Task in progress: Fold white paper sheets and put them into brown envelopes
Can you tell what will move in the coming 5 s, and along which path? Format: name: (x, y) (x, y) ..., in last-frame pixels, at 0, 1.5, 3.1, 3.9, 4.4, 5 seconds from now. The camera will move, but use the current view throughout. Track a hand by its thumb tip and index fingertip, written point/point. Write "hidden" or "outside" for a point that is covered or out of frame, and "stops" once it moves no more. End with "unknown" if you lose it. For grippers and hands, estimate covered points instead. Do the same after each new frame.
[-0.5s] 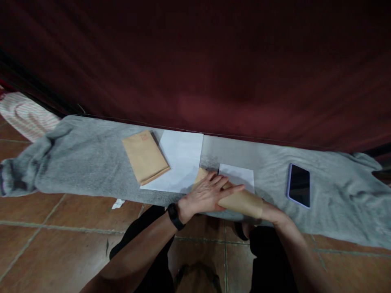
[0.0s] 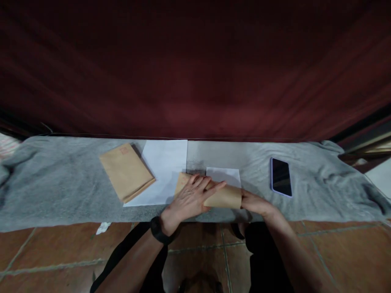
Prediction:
brown envelope: (211, 193) (188, 178) (201, 178) (201, 177) (213, 162) (214, 163)
folded white paper: (224, 177) (229, 170) (226, 172) (226, 171) hidden hidden
left hand: (209, 205)/(223, 182) (192, 191)/(195, 163) (206, 195)/(208, 164) (205, 192)/(208, 165) (207, 175)/(200, 169) (220, 182)/(216, 178)
right hand: (228, 200)/(223, 194) (246, 168)/(247, 170) (221, 181)/(219, 183) (222, 178)/(221, 179) (232, 173)/(228, 174) (233, 176)/(231, 175)

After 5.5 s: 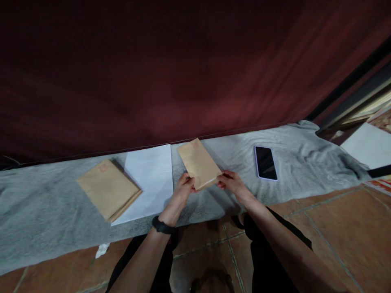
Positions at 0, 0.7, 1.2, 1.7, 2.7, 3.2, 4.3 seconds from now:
brown envelope: (200, 164) (199, 170) (199, 169) (200, 171) stops
left hand: (197, 179)/(195, 178) (194, 184)/(191, 181) (191, 178)/(195, 175) (206, 157)/(209, 149) (212, 194)/(216, 180) (216, 210)/(216, 193) (215, 218)/(215, 195)
right hand: (217, 177)/(218, 179) (208, 186)/(202, 173) (206, 188)/(201, 176) (214, 184)/(204, 177) (219, 175)/(213, 178) (205, 184)/(198, 178) (203, 165)/(201, 154)

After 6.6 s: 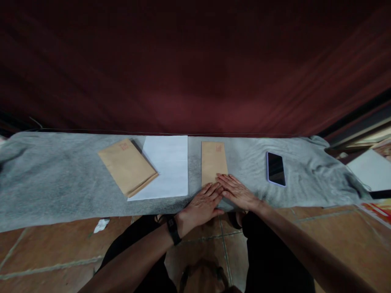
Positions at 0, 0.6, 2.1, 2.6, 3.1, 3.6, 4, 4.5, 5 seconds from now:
left hand: (224, 213)/(225, 194) (213, 196)/(218, 187) (222, 198)/(225, 187) (223, 200)/(226, 188) (224, 202)/(226, 188) (224, 203)/(225, 188) (221, 203)/(222, 190) (213, 195)/(219, 188) (211, 190)/(214, 191)
right hand: (222, 193)/(216, 179) (226, 196)/(220, 185) (220, 159)/(218, 149) (220, 173)/(216, 160) (210, 157)/(206, 148) (210, 172)/(204, 161) (214, 184)/(208, 173) (224, 190)/(217, 183) (225, 186)/(223, 187)

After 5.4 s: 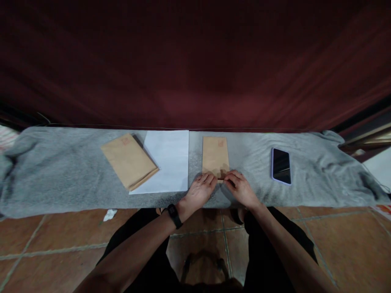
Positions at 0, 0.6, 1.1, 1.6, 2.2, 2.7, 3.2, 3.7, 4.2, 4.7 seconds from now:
left hand: (212, 186)/(216, 183) (212, 187)/(216, 184) (211, 196)/(217, 180) (214, 199)/(214, 182) (215, 199)/(211, 182) (214, 199)/(212, 183) (214, 199)/(216, 183) (217, 198)/(217, 182) stops
right hand: (226, 181)/(223, 182) (225, 180)/(222, 180) (215, 196)/(213, 180) (218, 199)/(221, 181) (220, 198)/(227, 182) (224, 197)/(227, 182) (216, 200)/(218, 183) (221, 199)/(223, 183) (217, 194)/(213, 179) (220, 164)/(214, 155)

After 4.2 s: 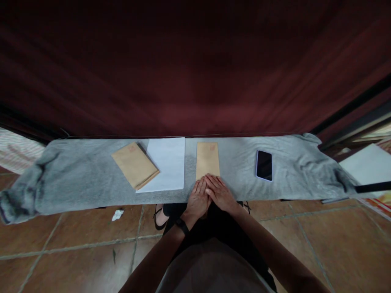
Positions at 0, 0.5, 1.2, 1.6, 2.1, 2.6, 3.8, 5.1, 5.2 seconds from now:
brown envelope: (208, 162) (208, 161) (207, 162) (207, 162) (208, 161) (208, 162) (214, 150) (210, 164) (209, 163)
left hand: (210, 195)/(210, 181) (211, 195)/(211, 181) (213, 195)/(212, 181) (213, 195)/(212, 182) (213, 195)/(210, 184) (209, 194)/(207, 181) (217, 172)/(216, 166) (203, 188)/(214, 183) (202, 188)/(213, 183)
right hand: (208, 191)/(205, 178) (211, 166)/(207, 159) (204, 157)/(201, 149) (202, 166)/(197, 159) (205, 179)/(200, 172) (213, 193)/(213, 178) (220, 173)/(215, 171) (218, 189)/(209, 189) (221, 187)/(214, 187)

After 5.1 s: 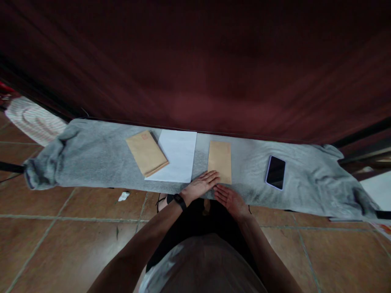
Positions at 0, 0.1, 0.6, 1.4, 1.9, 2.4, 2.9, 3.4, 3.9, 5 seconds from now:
left hand: (210, 185)/(221, 182) (209, 185)/(221, 182) (214, 190)/(221, 183) (219, 196)/(223, 182) (219, 196)/(223, 183) (219, 196)/(224, 183) (219, 196)/(223, 183) (218, 195)/(219, 185) (215, 194)/(217, 181) (213, 191)/(212, 179)
right hand: (225, 189)/(216, 188) (228, 187)/(221, 186) (224, 189)/(220, 180) (222, 158)/(220, 150) (219, 153)/(219, 143) (214, 157)/(211, 149) (214, 168)/(209, 159) (216, 184)/(213, 171) (221, 197)/(222, 181) (230, 182)/(229, 179)

